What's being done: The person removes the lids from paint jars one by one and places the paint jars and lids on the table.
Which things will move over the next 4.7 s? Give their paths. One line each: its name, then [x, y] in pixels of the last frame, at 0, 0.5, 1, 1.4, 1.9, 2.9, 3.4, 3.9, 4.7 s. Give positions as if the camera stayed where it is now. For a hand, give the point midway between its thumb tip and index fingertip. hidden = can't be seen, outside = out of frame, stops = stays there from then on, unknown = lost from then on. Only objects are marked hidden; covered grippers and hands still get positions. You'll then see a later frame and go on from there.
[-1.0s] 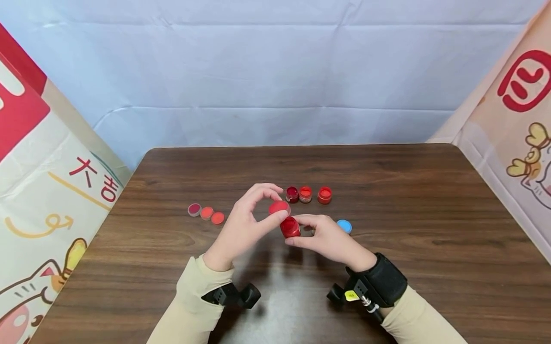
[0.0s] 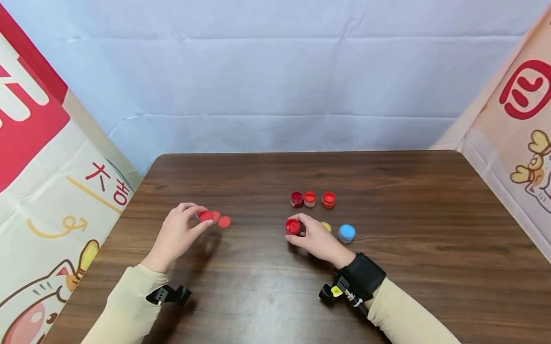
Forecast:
red paint jar: [294, 227] [296, 218] stops
red jar lid: [207, 217] [194, 229] stops
left hand: [216, 218] [203, 228] [202, 227] [203, 227] [202, 228] [201, 230] [218, 216] [289, 222] [307, 230]
right hand: [293, 229] [300, 223] [299, 219] [299, 218] [299, 219] [310, 221] [327, 228] [331, 231] [326, 229]

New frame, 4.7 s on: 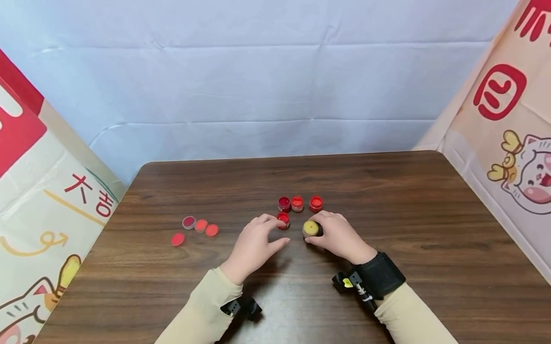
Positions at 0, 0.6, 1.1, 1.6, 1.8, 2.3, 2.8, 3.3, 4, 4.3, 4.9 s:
yellow paint jar: [310, 230] [297, 230] [291, 238] [293, 237] [294, 237] [293, 237] [292, 236] [292, 245] stops
yellow jar lid: [311, 226] [297, 227] [290, 233] [293, 234] [294, 233] [292, 233] [292, 232] [289, 241] stops
left hand: [294, 234] [300, 231] [301, 235] [305, 237] [305, 235] [304, 232] [305, 234] [301, 243] stops
right hand: [313, 232] [300, 234] [291, 241] [295, 244] [295, 239] [293, 242] [293, 239] [291, 249] stops

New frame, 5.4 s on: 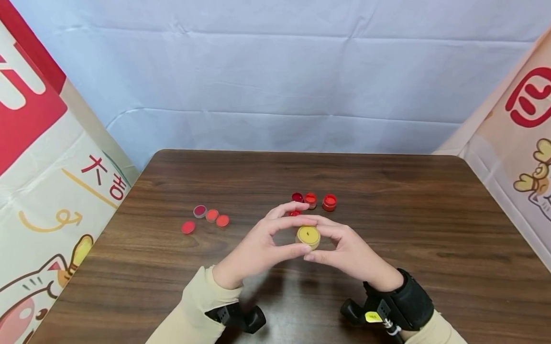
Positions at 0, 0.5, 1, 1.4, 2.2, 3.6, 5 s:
yellow paint jar: [308, 240] [308, 246] [309, 245] [306, 251] [304, 256] stops
yellow jar lid: [308, 235] [308, 242] [308, 240] [306, 246] [304, 251] stops
left hand: [319, 235] [318, 241] [318, 240] [314, 246] [312, 251] stops
right hand: [307, 245] [308, 254] [309, 253] [306, 256] [304, 259] stops

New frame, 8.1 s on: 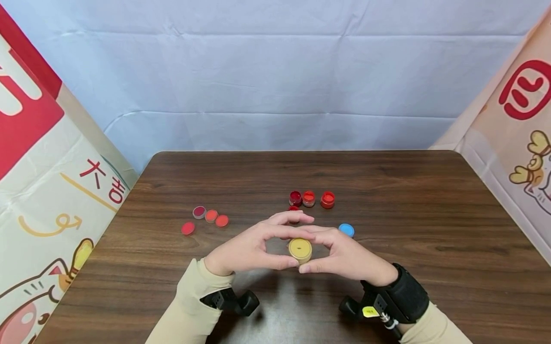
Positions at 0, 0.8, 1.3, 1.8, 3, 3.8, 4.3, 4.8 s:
left hand: [311, 251] [310, 251] [310, 249] [310, 248] [311, 244] [311, 250] [311, 238] [309, 244]

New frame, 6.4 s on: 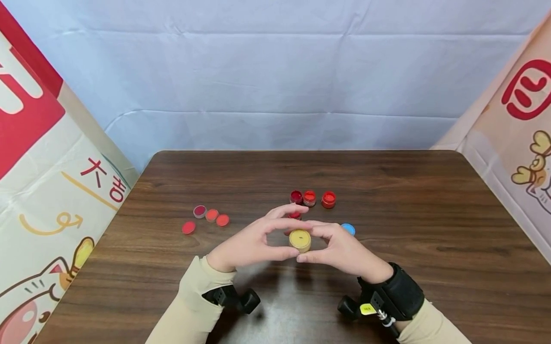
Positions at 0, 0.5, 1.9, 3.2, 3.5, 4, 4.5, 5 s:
yellow paint jar: [300, 243] [298, 245] [299, 246] [296, 242] [296, 240] [298, 236] [307, 223] [317, 218]
yellow jar lid: [300, 238] [298, 240] [298, 241] [296, 238] [296, 237] [285, 219] [285, 216] [245, 219]
left hand: [311, 240] [309, 245] [309, 246] [308, 243] [307, 241] [297, 221] [297, 217] [259, 223]
right hand: [300, 248] [297, 246] [297, 250] [296, 247] [297, 246] [298, 238] [309, 226] [321, 221]

